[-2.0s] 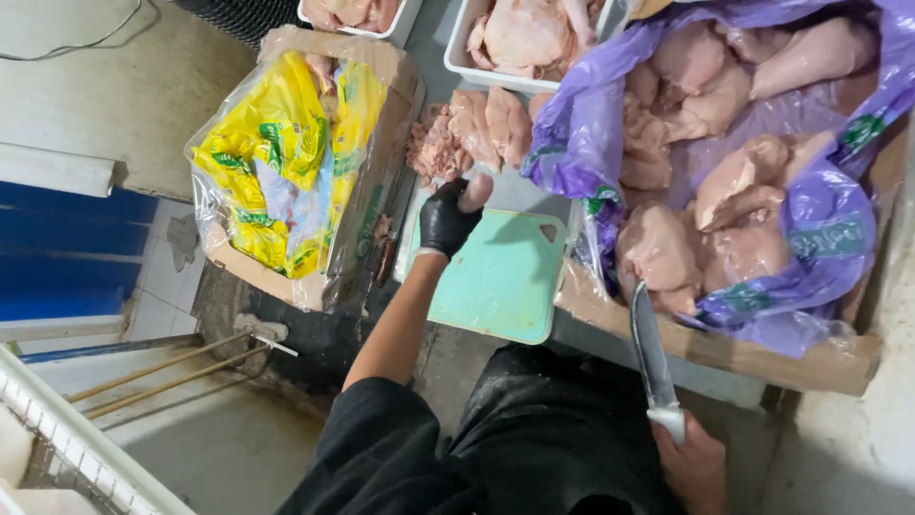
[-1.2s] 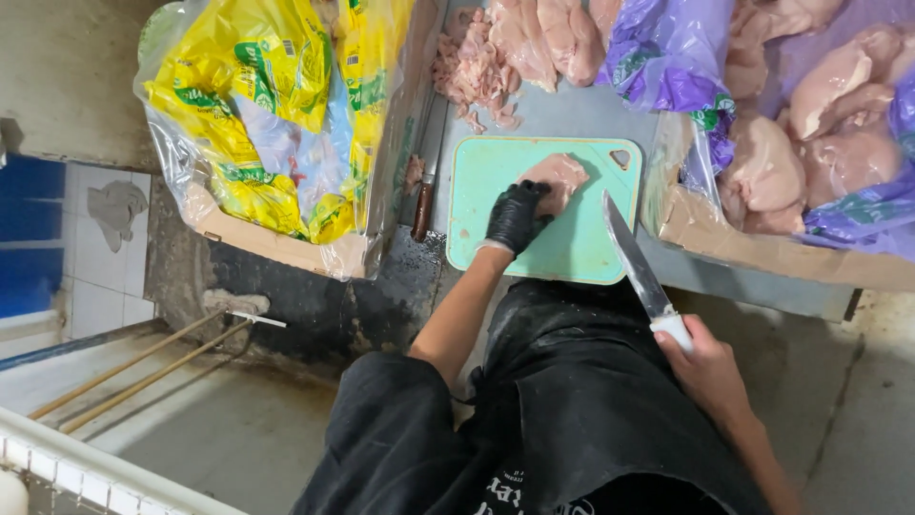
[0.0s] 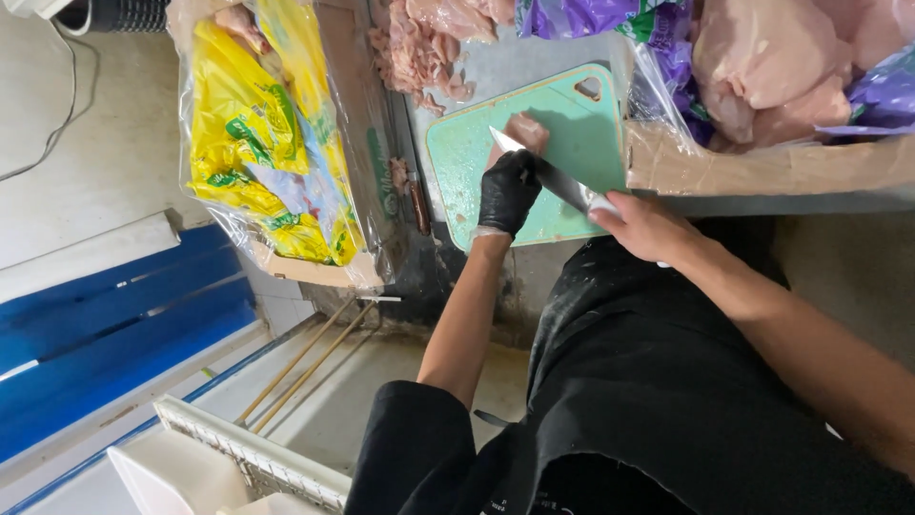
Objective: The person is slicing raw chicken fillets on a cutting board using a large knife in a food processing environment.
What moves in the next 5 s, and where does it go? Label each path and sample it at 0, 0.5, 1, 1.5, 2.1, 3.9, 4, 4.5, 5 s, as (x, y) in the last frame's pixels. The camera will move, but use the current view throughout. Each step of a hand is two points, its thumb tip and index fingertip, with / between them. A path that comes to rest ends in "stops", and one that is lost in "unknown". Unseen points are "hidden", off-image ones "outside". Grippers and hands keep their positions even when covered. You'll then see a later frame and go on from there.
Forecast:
large white-handled knife: (575, 193) (605, 222) (570, 233) (576, 198) (572, 252) (529, 301) (552, 290) (569, 226) (533, 265)
smooth raw chicken fillet: (520, 143) (550, 198) stops
left hand: (533, 173)/(534, 167) (431, 98)/(412, 65) (539, 186)/(547, 152) (555, 195)/(564, 157) (553, 206)/(564, 172) unknown
right hand: (590, 209)/(606, 198) (635, 263)/(647, 269) (567, 274)/(573, 288) (568, 229)/(576, 250) (569, 288)/(577, 294) (548, 331)/(554, 337) (564, 324)/(575, 331) (569, 259)/(582, 272) (534, 302)/(545, 306)

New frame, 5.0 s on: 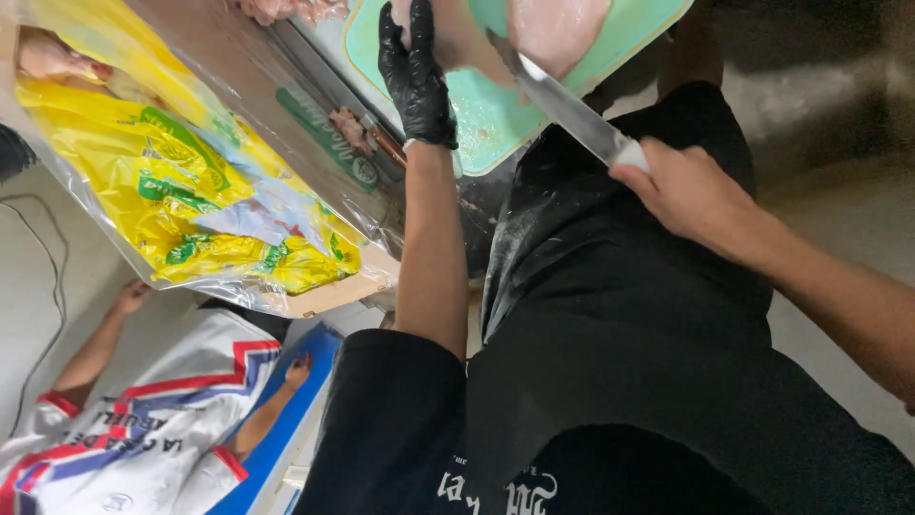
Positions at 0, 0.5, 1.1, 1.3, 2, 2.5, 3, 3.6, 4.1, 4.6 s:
large white-handled knife: (586, 126) (677, 52) (632, 11) (634, 30) (622, 63) (600, 71) (600, 86) (574, 133) (618, 118) (540, 64)
thin raw chicken slice: (446, 31) (399, 45) stops
left hand: (422, 12)/outside (520, 44)/outside (587, 6)/outside (584, 13)/outside (583, 16)/outside (587, 29)/outside (598, 31)/outside (610, 25)/outside outside outside
right hand: (617, 174)/(633, 173) (688, 109)/(693, 120) (645, 65)/(654, 79) (642, 83)/(662, 104) (637, 115)/(650, 128) (603, 107)/(629, 124) (613, 129)/(629, 140) (597, 168)/(603, 171) (656, 171)/(666, 174) (567, 107)/(594, 120)

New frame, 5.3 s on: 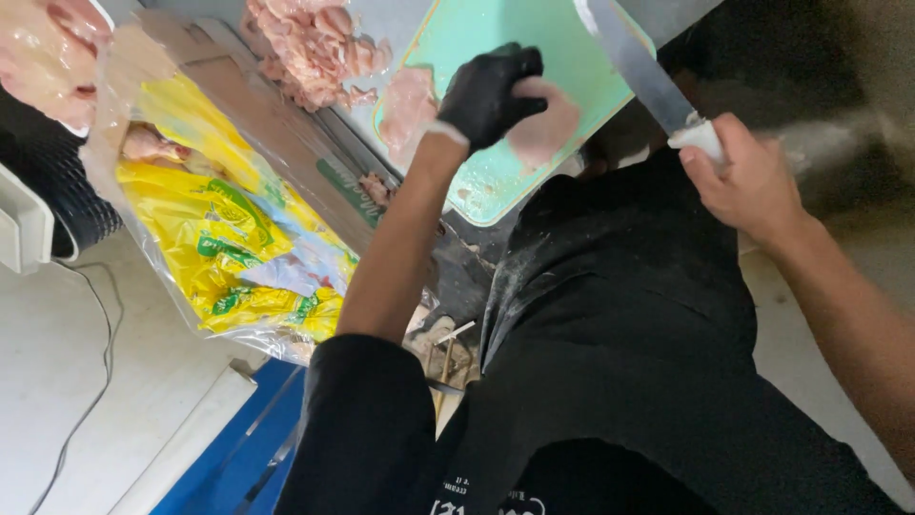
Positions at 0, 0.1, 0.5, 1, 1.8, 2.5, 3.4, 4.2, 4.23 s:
large white-handled knife: (658, 93) (648, 92) (612, 123) (562, 103) (562, 130) (588, 192) (571, 153) (647, 187) (659, 183)
smooth raw chicken fillet: (540, 122) (528, 104) (527, 79) (527, 79) (527, 79) (527, 79) (527, 79) (520, 95) (524, 94)
left hand: (545, 97)/(534, 79) (532, 108)/(511, 97) (509, 131)/(486, 100) (544, 98)/(493, 53) (545, 103)/(496, 67) (539, 108)/(514, 85) (492, 99)/(491, 105) (516, 76)/(490, 51) (530, 73)/(505, 37)
right hand: (685, 147)/(697, 139) (683, 150)/(693, 138) (656, 169)/(667, 166) (590, 154)/(615, 165) (578, 168)/(600, 184) (615, 232)/(622, 232) (606, 192)/(619, 201) (701, 219)/(705, 233) (718, 215)/(730, 233)

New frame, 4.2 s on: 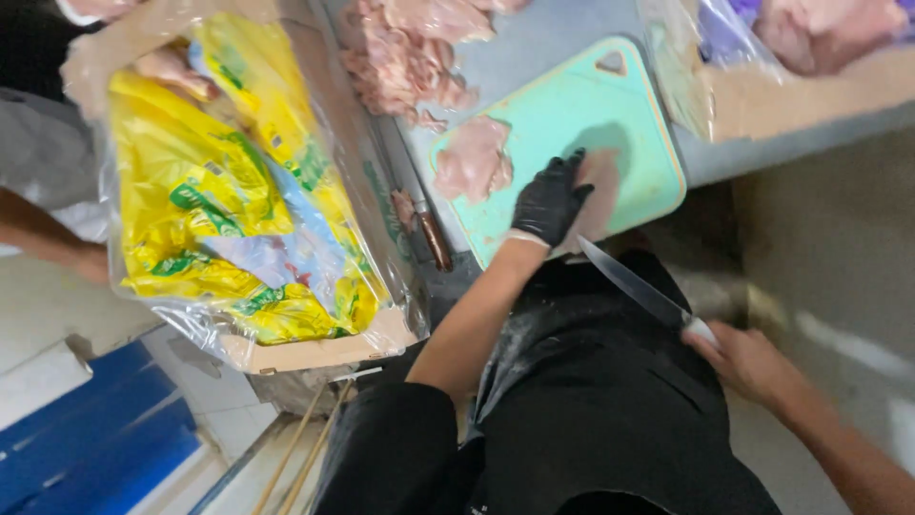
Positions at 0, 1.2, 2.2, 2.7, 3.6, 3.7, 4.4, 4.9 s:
large white-handled knife: (652, 299) (764, 224) (676, 230) (655, 247) (776, 189) (786, 198) (816, 193) (795, 193)
smooth raw chicken fillet: (590, 197) (488, 156) (486, 199) outside outside stops
left hand: (580, 180)/(569, 146) (496, 165)/(446, 145) (494, 201)/(476, 188) (424, 8)/outside outside outside outside outside
right hand: (694, 338)/(695, 354) (823, 249)/(814, 262) (713, 272)/(710, 253) (689, 281)/(697, 279) (826, 224)/(815, 234) (841, 225)/(848, 240) (872, 219)/(870, 235) (853, 218)/(854, 232)

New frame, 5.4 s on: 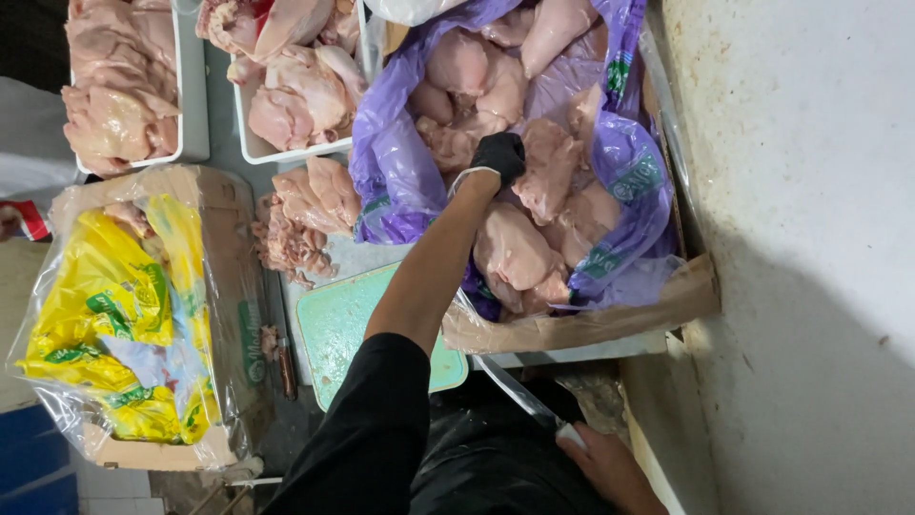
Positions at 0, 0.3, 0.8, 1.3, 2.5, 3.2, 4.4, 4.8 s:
large white-handled knife: (535, 408) (539, 407) (512, 400) (463, 400) (391, 406) (383, 381) (369, 388) (376, 380)
thick raw chicken breast: (545, 167) (546, 168) (371, 230) (366, 313) (373, 310) (365, 305) (369, 296) (374, 293)
left hand: (515, 168)/(521, 159) (536, 152)/(537, 146) (340, 250)/(341, 240) (331, 343)/(316, 313) (377, 310)/(374, 297) (368, 327)/(372, 335) (370, 329)/(365, 327) (372, 327)/(368, 326)
right hand: (559, 437)/(567, 451) (563, 435)/(577, 451) (542, 430)/(552, 432) (486, 432)/(513, 437) (398, 439)/(430, 443) (397, 412)/(429, 414) (383, 417)/(410, 422) (386, 411)/(410, 401)

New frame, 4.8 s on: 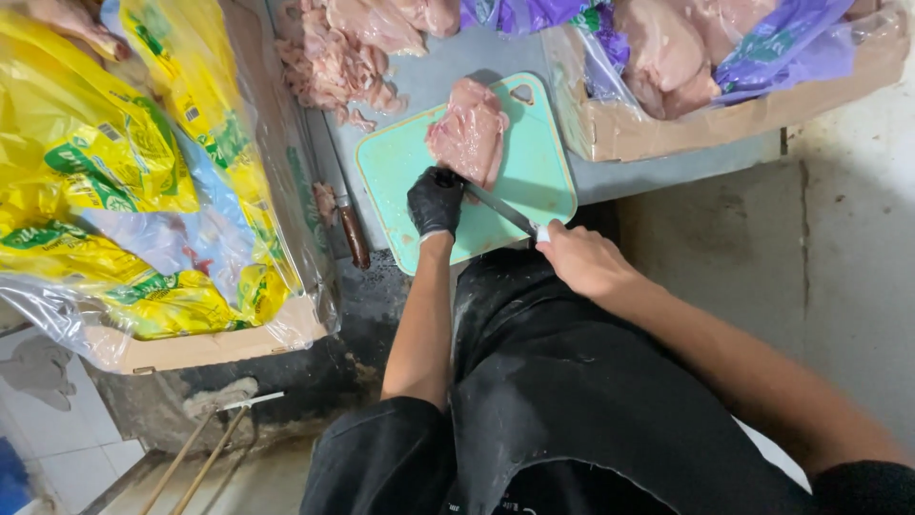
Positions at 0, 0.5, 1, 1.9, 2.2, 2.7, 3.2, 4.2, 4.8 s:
large white-handled knife: (515, 217) (543, 251) (528, 251) (581, 215) (731, 128) (800, 10) outside (624, 228) (613, 235)
thick raw chicken breast: (469, 133) (472, 141) (472, 141) (473, 135) (482, 129) (521, 150) (524, 131) (524, 151) (513, 157)
left hand: (458, 180)/(449, 182) (411, 198)/(412, 196) (409, 205)/(413, 199) (471, 160)/(435, 122) (502, 133)/(475, 95) (513, 165)/(515, 129) (504, 141)/(522, 90) (516, 161)/(520, 148) (508, 158)/(501, 155)
right hand: (543, 243)/(554, 236) (576, 273)/(595, 286) (563, 273)/(589, 276) (617, 252)/(631, 261) (723, 185)/(721, 217) (786, 68)/(765, 89) (813, 29)/(794, 55) (654, 257)/(653, 264) (626, 250)/(628, 261)

